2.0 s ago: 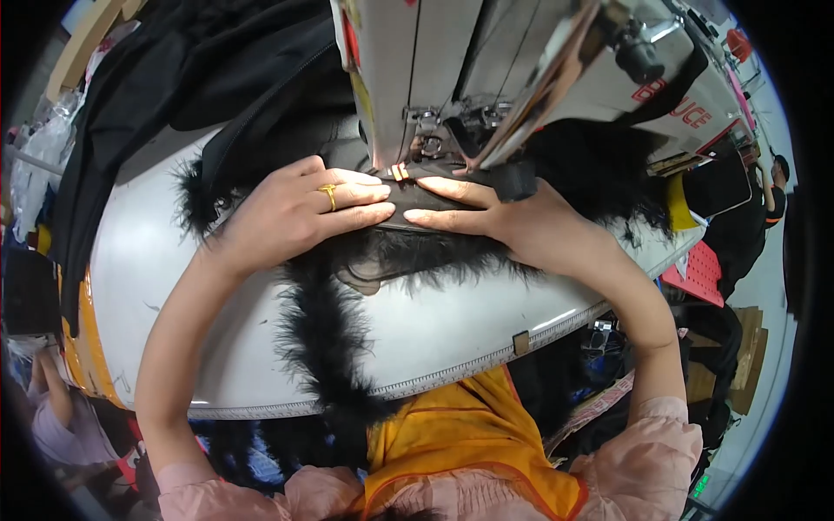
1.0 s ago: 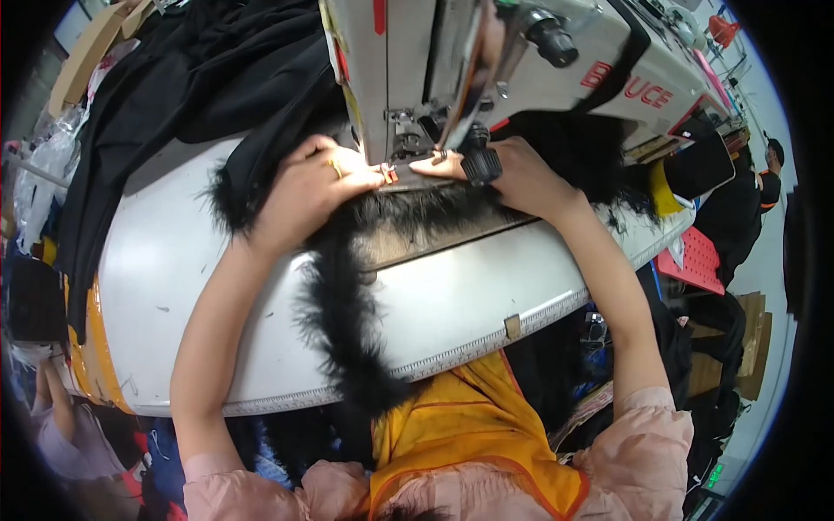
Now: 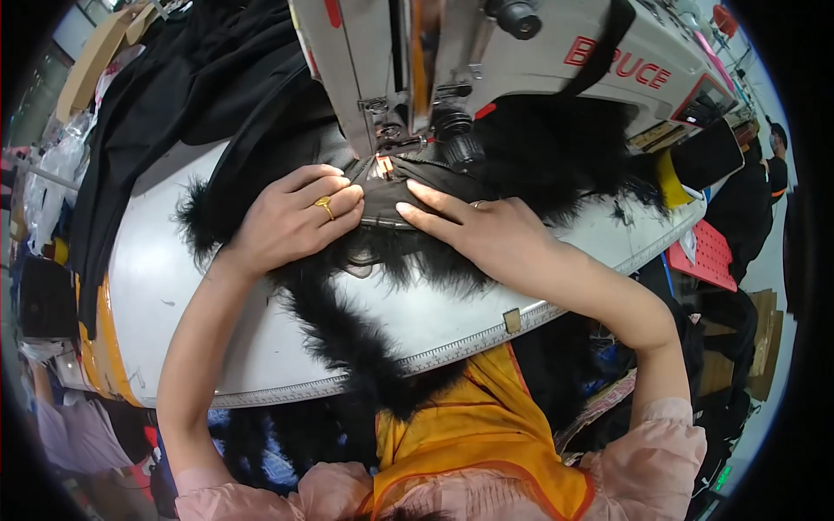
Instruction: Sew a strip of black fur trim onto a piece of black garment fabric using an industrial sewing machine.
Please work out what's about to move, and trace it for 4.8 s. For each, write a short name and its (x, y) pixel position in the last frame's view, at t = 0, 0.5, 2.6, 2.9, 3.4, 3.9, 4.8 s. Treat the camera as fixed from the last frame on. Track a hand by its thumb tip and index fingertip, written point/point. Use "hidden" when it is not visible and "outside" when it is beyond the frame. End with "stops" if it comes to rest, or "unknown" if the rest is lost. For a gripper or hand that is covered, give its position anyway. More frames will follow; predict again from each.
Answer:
black garment fabric: (380, 193) (377, 187) (379, 181) (392, 187) (331, 151) (304, 125) (357, 188)
black fur trim strip: (339, 326) (340, 318) (351, 310) (357, 313) (300, 303) (279, 287) (318, 343)
left hand: (336, 214)/(357, 202) (345, 203)/(374, 185) (335, 202)/(354, 186) (349, 197)/(370, 184) (285, 174)/(318, 158) (269, 180)/(296, 145) (346, 234)/(363, 205)
right hand: (467, 232)/(407, 205) (470, 199)/(419, 188) (452, 190)/(406, 161) (482, 188)/(432, 159) (404, 196)/(394, 161) (377, 182)/(376, 165) (442, 230)/(401, 191)

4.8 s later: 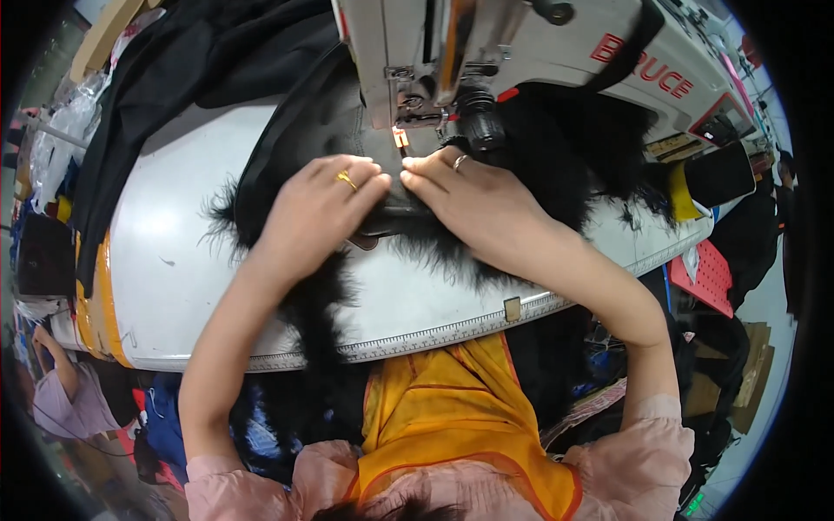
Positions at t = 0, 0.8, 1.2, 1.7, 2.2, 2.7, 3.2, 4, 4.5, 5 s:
black garment fabric: (371, 163) (379, 188) (388, 191) (384, 193) (393, 188) (402, 176) stops
small metal bobbin case: hidden hidden hidden hidden hidden hidden (490, 352) hidden hidden (569, 261)
left hand: (356, 206)/(376, 178) (325, 229)/(346, 205) (392, 410)/(412, 398) (373, 326)/(388, 317) (358, 285)/(364, 268) (348, 297)/(345, 278) (488, 353)/(509, 308) outside (661, 38)/(652, 4) (555, 246)/(564, 229)
right hand: (452, 212)/(416, 169) (454, 209)/(426, 192) (493, 285)/(459, 248) (531, 297)/(513, 268) (533, 292)/(515, 267) (478, 362)/(457, 355) (491, 346)/(460, 321) (689, 99)/(696, 61) (649, 45)/outside (572, 278)/(572, 271)

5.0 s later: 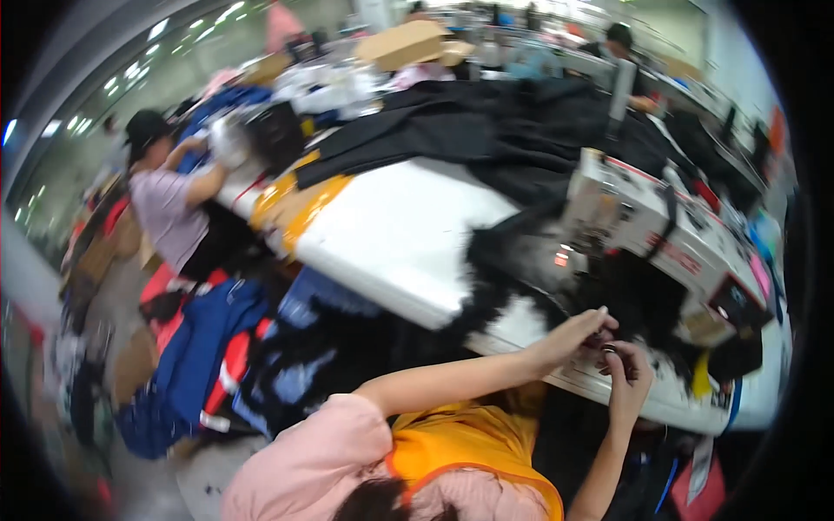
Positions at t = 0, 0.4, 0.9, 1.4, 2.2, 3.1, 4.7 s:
small metal bobbin case: (605, 343) (573, 337) (581, 323) (606, 321) (649, 316) (648, 339) hidden
left hand: (601, 326)/(609, 328) (580, 343)/(591, 323) (578, 332)/(585, 292) (592, 387)/(611, 381) (645, 322)/(664, 311) (640, 341)/(657, 335) unknown
right hand: (603, 354)/(604, 348) (574, 340)/(585, 337) (600, 324)/(604, 317) (681, 218)/(683, 216) (689, 207)/(692, 202) (719, 225)/(720, 211) (658, 366)/(665, 347)

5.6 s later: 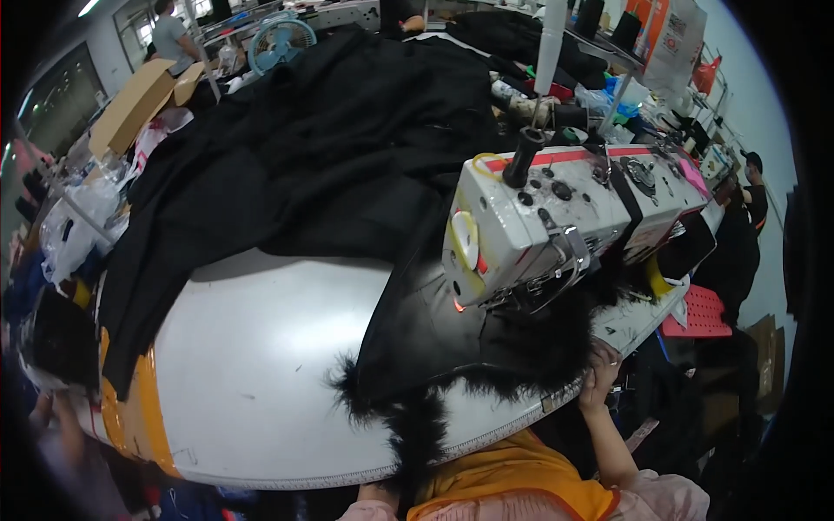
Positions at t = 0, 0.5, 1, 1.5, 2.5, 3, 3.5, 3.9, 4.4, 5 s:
black garment fabric: (450, 339) (450, 339) (450, 339) (451, 325) (436, 329) (454, 343) (460, 342) (454, 345) (447, 329) (446, 310)
black fur trim strip: (417, 436) (417, 436) (417, 436) (417, 436) (376, 446) (381, 455) (391, 424) (384, 418) (388, 456) (371, 422)
right hand: (585, 370)/(586, 355) (581, 368)/(580, 355) (579, 375)/(575, 363) (528, 396)/(513, 382) (496, 342)/(468, 336) (512, 387)/(488, 377) (516, 400)/(512, 393) (512, 392)/(498, 383) (514, 374)/(474, 344) (514, 332)/(498, 319)

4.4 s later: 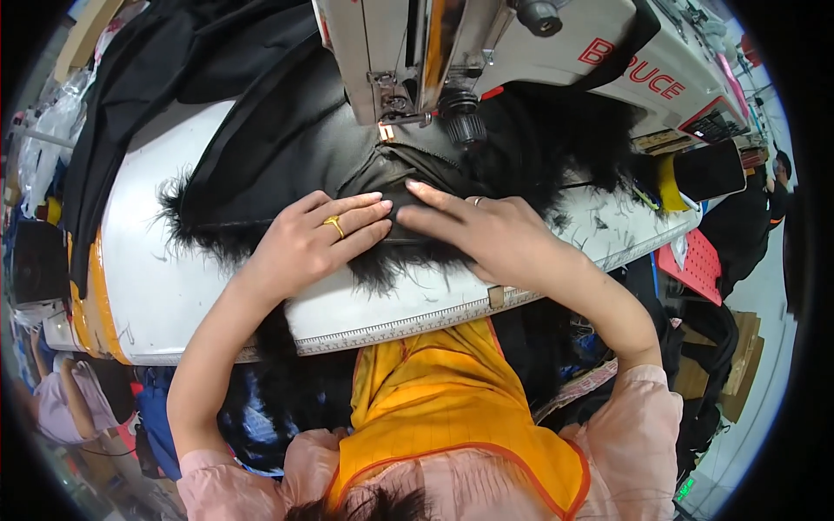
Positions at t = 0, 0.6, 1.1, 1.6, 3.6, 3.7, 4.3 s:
black garment fabric: (384, 176) (391, 157) (405, 169) (379, 172) (392, 171) (394, 169) (386, 160)
black fur trim strip: (274, 332) (261, 284) (276, 309) (267, 305) (277, 331) (278, 329) (286, 292)
left hand: (356, 241)/(383, 221) (336, 174)/(377, 159) (375, 203)/(411, 177) (346, 210)/(375, 190) (361, 199)/(385, 176) (362, 198)/(386, 174) (356, 181)/(377, 160)
right hand: (467, 250)/(412, 198) (474, 194)/(452, 172) (478, 215)/(447, 189) (462, 200)/(404, 177) (483, 200)/(434, 168) (472, 199)/(423, 167) (463, 172)/(460, 161)

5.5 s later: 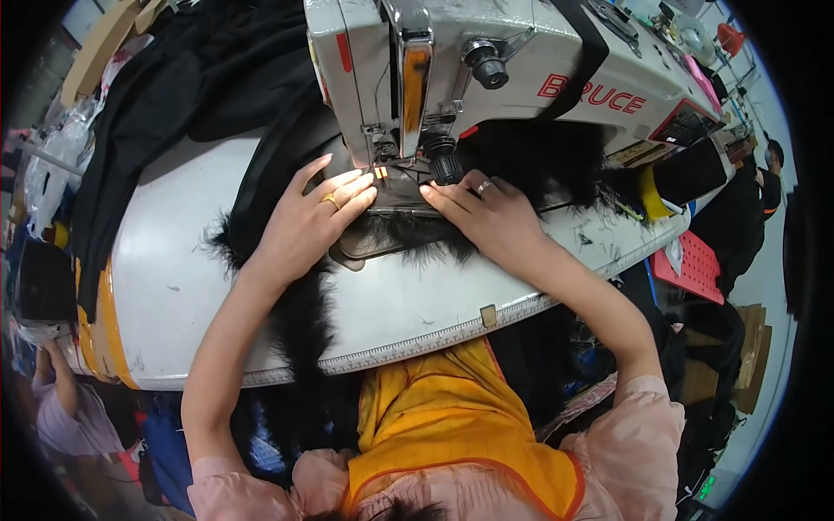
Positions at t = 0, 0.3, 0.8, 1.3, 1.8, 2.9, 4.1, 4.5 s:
black garment fabric: (391, 189) (392, 198) (403, 200) (374, 204) (374, 204) (378, 211) (382, 197) (370, 198)
black fur trim strip: (302, 319) (306, 331) (318, 329) (318, 329) (318, 329) (318, 329) (295, 290) (288, 296)
thread snips: hidden hidden (619, 205) (619, 205) (619, 205) (619, 205) (615, 196) (485, 274)
left hand: (342, 211)/(367, 194) (355, 223)/(363, 193) (390, 184)/(375, 165) (375, 197)/(366, 192) (491, 406)/(484, 401) (329, 249)/(348, 223) (387, 246)/(381, 236) (374, 253)/(367, 243)
right hand: (462, 213)/(423, 187) (472, 254)/(429, 223) (471, 251)/(440, 220) (472, 324)/(444, 313) (447, 282)/(414, 250) (455, 275)/(465, 273) (615, 204)/(609, 183) (506, 271)/(484, 243)

